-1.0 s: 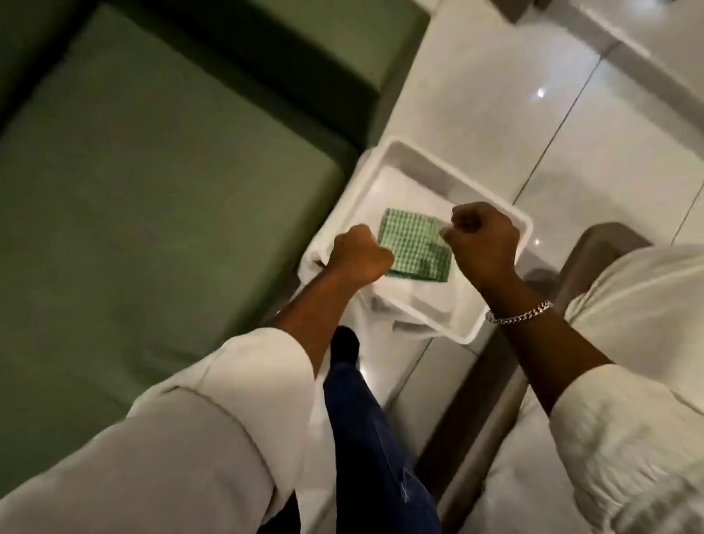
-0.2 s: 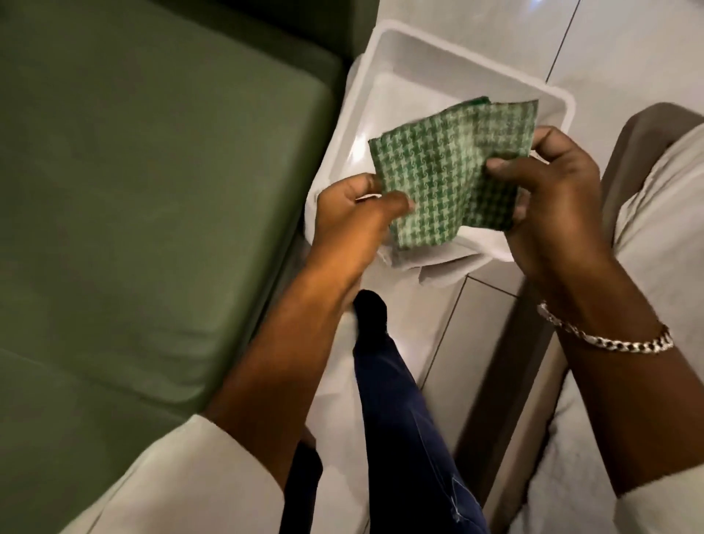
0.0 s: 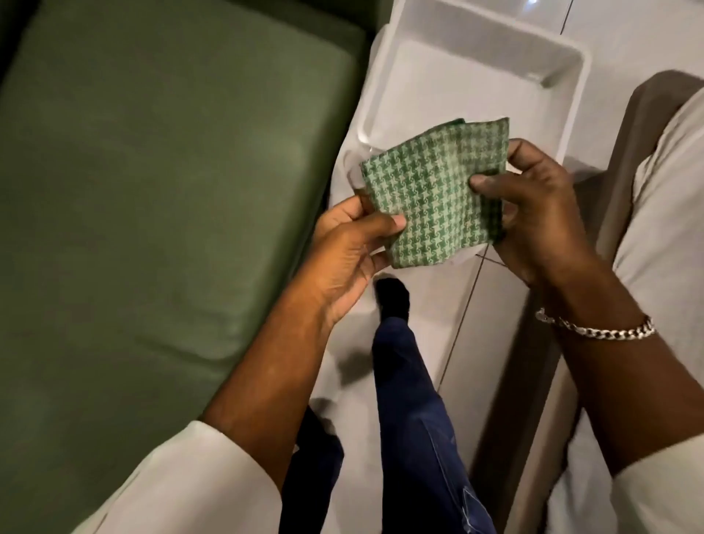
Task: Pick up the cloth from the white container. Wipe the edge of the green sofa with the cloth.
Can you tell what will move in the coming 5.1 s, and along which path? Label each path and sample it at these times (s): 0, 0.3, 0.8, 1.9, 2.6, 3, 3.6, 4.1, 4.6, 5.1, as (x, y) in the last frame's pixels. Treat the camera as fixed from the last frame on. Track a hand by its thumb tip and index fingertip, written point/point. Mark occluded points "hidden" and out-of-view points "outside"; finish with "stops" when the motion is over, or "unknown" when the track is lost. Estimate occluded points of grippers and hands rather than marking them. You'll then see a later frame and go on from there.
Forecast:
green checkered cloth: (436, 192) (354, 321) (311, 333) (281, 332) (288, 321) (293, 306) (299, 296) (307, 261) (288, 315) (264, 384)
left hand: (404, 229)/(402, 206) (335, 336)/(328, 334) (309, 355)/(313, 336) (280, 323)/(287, 281) (292, 312)/(299, 268) (303, 306)/(307, 260) (306, 278)/(310, 237) (306, 277)/(310, 235) (292, 316)/(291, 271) (287, 358)/(286, 308)
right hand: (472, 182)/(475, 157) (373, 317)/(375, 302) (315, 329)/(297, 332) (274, 337)/(293, 316) (291, 324)/(301, 307) (297, 307)/(307, 290) (299, 297)/(311, 279) (310, 261)/(320, 246) (293, 317)/(300, 298) (267, 389)/(276, 366)

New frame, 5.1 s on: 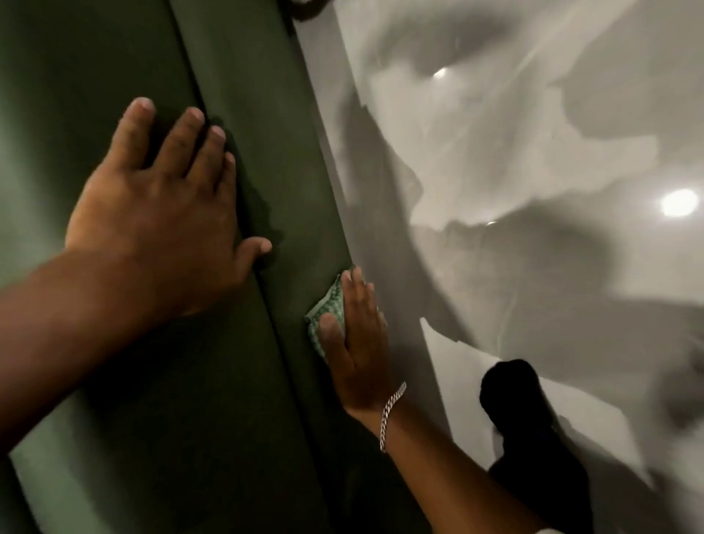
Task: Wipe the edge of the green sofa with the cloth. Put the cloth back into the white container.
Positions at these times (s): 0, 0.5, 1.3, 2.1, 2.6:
green checkered cloth: (331, 312) (348, 366) (276, 164) hidden hidden
left hand: (275, 230)/(224, 141) (276, 282)/(234, 190) (253, 191)/(201, 125) unknown
right hand: (329, 317)/(348, 274) (341, 372)/(367, 325) (257, 171)/(279, 131) unknown

